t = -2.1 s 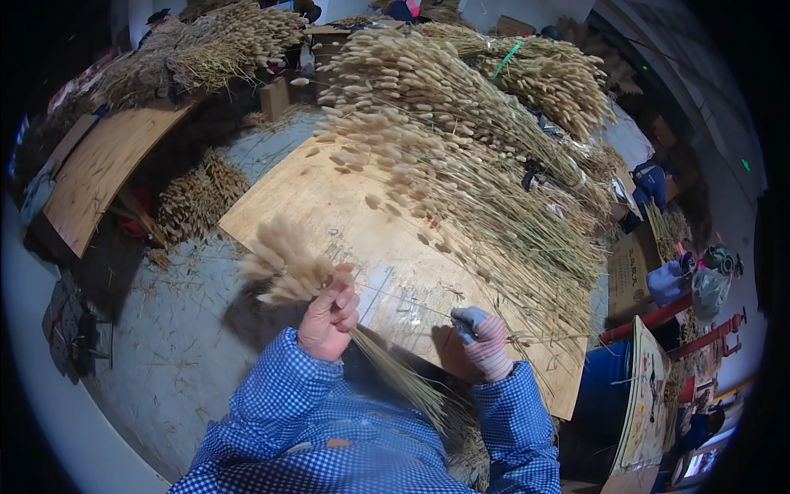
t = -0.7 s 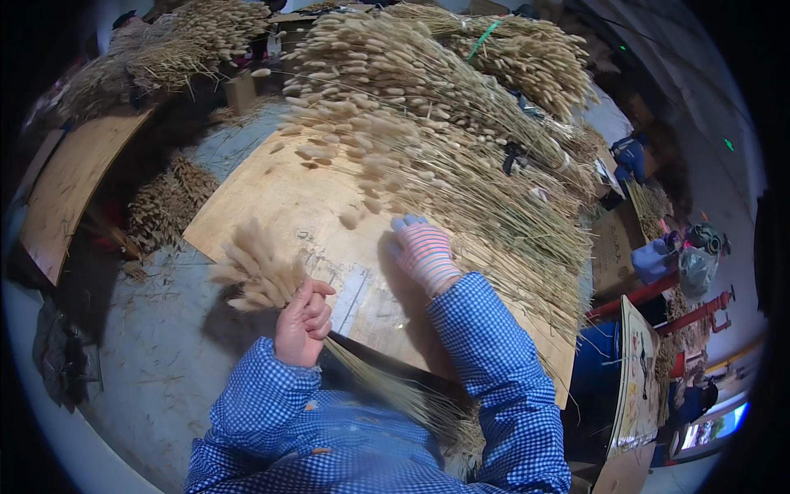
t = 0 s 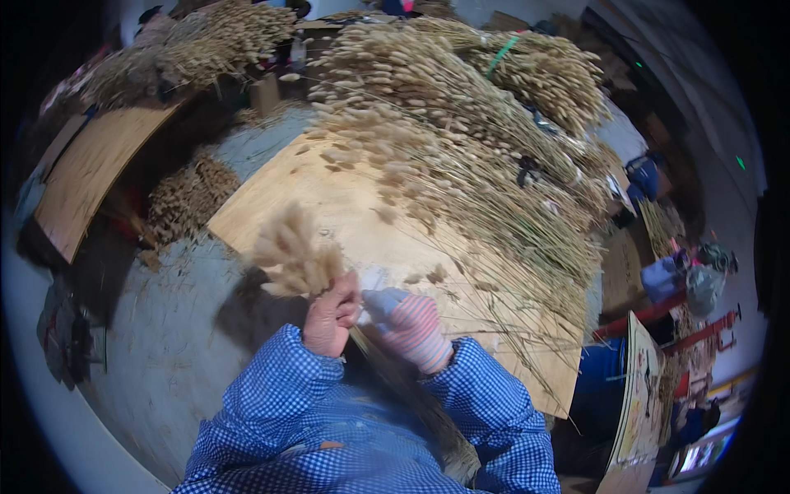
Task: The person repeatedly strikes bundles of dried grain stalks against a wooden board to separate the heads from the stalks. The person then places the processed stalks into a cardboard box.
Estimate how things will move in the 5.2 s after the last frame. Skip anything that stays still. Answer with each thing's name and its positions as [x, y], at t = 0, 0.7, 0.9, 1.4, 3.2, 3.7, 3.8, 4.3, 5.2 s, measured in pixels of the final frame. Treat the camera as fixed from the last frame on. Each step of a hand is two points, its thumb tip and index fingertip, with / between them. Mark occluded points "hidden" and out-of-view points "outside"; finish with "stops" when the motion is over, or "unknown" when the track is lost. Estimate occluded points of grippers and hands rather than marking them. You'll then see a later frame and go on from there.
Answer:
bunch of dried bunny-tail grass: [343, 316] [276, 345] [237, 339] [256, 321] [411, 370] [419, 407] [420, 408] [433, 427] [447, 450]
single dried grass stalk: [401, 309] [396, 313] [292, 307] hidden hidden hidden hidden hidden hidden
left hand: [342, 271]/[350, 288] [210, 278]/[228, 300] [166, 274]/[179, 288] [182, 230]/[187, 219] [448, 376]/[445, 398] [432, 372]/[445, 384] [433, 373]/[448, 384] [444, 391]/[466, 396] [442, 420]/[482, 428]
right hand: [367, 319]/[370, 302] [522, 304]/[522, 312] [535, 281]/[537, 289] [547, 286]/[542, 290] [424, 418]/[428, 401] [434, 436]/[443, 422] [437, 435]/[447, 423] [441, 459]/[453, 450] [470, 477]/[479, 465]

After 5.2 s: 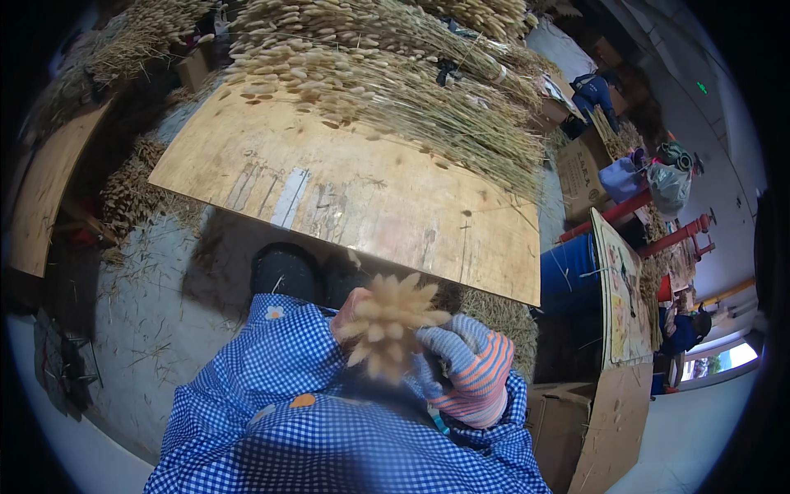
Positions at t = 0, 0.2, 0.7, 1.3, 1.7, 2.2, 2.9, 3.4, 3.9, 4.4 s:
bunch of dried bunny-tail grass: [390, 329] [397, 328] [404, 346] [340, 275] [371, 281] [582, 300] [522, 208] [505, 205] [553, 236] [567, 283]
left hand: [379, 296]/[432, 307] [399, 317]/[435, 315] [411, 333]/[424, 328] [348, 251]/[372, 281] [274, 207]/[294, 225] [258, 171]/[265, 168] [277, 166]/[293, 168] [352, 191]/[356, 175] [348, 188]/[353, 173] [374, 191]/[385, 177]
right hand: [421, 355]/[421, 333] [418, 369]/[422, 340] [438, 345]/[432, 314] [464, 256]/[468, 231] [348, 309]/[359, 299] [389, 248]/[395, 245] [365, 201]/[369, 197] [370, 206]/[377, 187] [486, 256]/[515, 248] [517, 277]/[534, 263]

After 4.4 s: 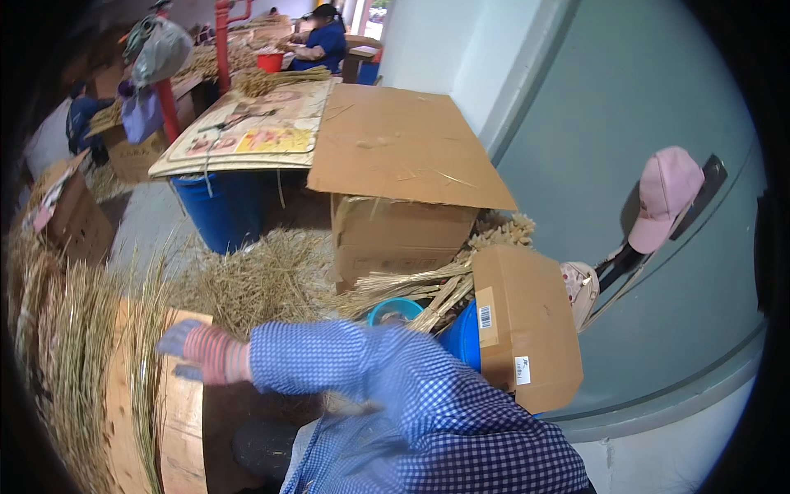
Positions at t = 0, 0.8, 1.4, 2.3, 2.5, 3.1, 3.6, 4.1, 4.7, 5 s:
cream handbag with long strap: [578, 291] [578, 291] [571, 289] [564, 229] [570, 220] [574, 251] [576, 264] [570, 277] [552, 291] [548, 295]
left hand: [162, 485]/[147, 475] [163, 420]/[152, 408] [165, 416]/[154, 404] [168, 429]/[155, 422] [165, 422]/[168, 421] [252, 354]/[250, 337] [477, 290]/[473, 282] [551, 284]/[540, 283] [547, 312]/[542, 309] [550, 250]/[536, 255]
right hand: [181, 372]/[164, 343] [600, 271]/[599, 276] [592, 308]/[591, 315] [589, 243]/[584, 244] [598, 237]/[591, 234] [596, 227]/[576, 230] [587, 311]/[568, 312] [585, 314]/[567, 302] [567, 255]/[558, 258] [567, 259]/[562, 266]

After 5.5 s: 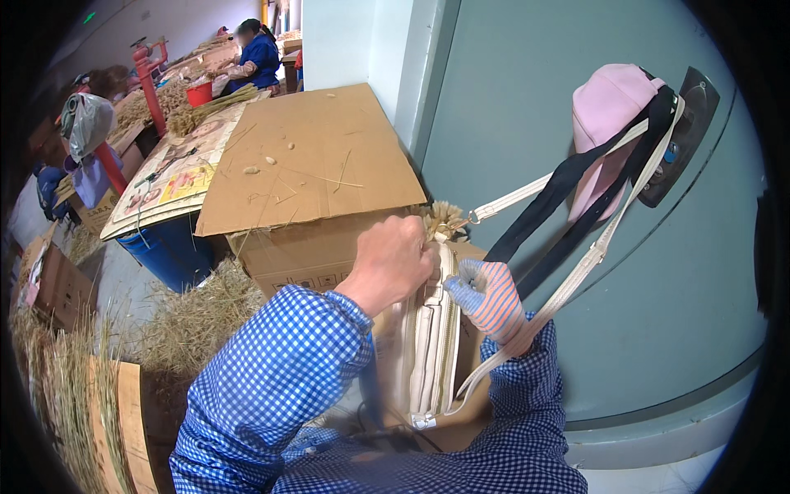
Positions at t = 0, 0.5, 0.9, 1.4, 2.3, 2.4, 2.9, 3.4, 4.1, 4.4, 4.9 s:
left hand: [421, 249]/[409, 247] [428, 243]/[420, 242] [432, 274]/[432, 259] [414, 419]/[413, 407] [397, 360]/[405, 348] [404, 365]/[417, 350] [421, 336]/[428, 310] [435, 319]/[431, 298] [425, 325]/[421, 321] [414, 314]/[406, 312] [392, 295]/[383, 287]
right hand: [443, 282]/[452, 291] [445, 223]/[434, 223] [446, 217]/[446, 239] [463, 213]/[459, 229] [461, 218]/[459, 236] [462, 218]/[462, 241] [451, 236]/[459, 228] [459, 224]/[462, 252] [466, 222]/[460, 250] [465, 224]/[457, 246] [464, 230]/[465, 255]

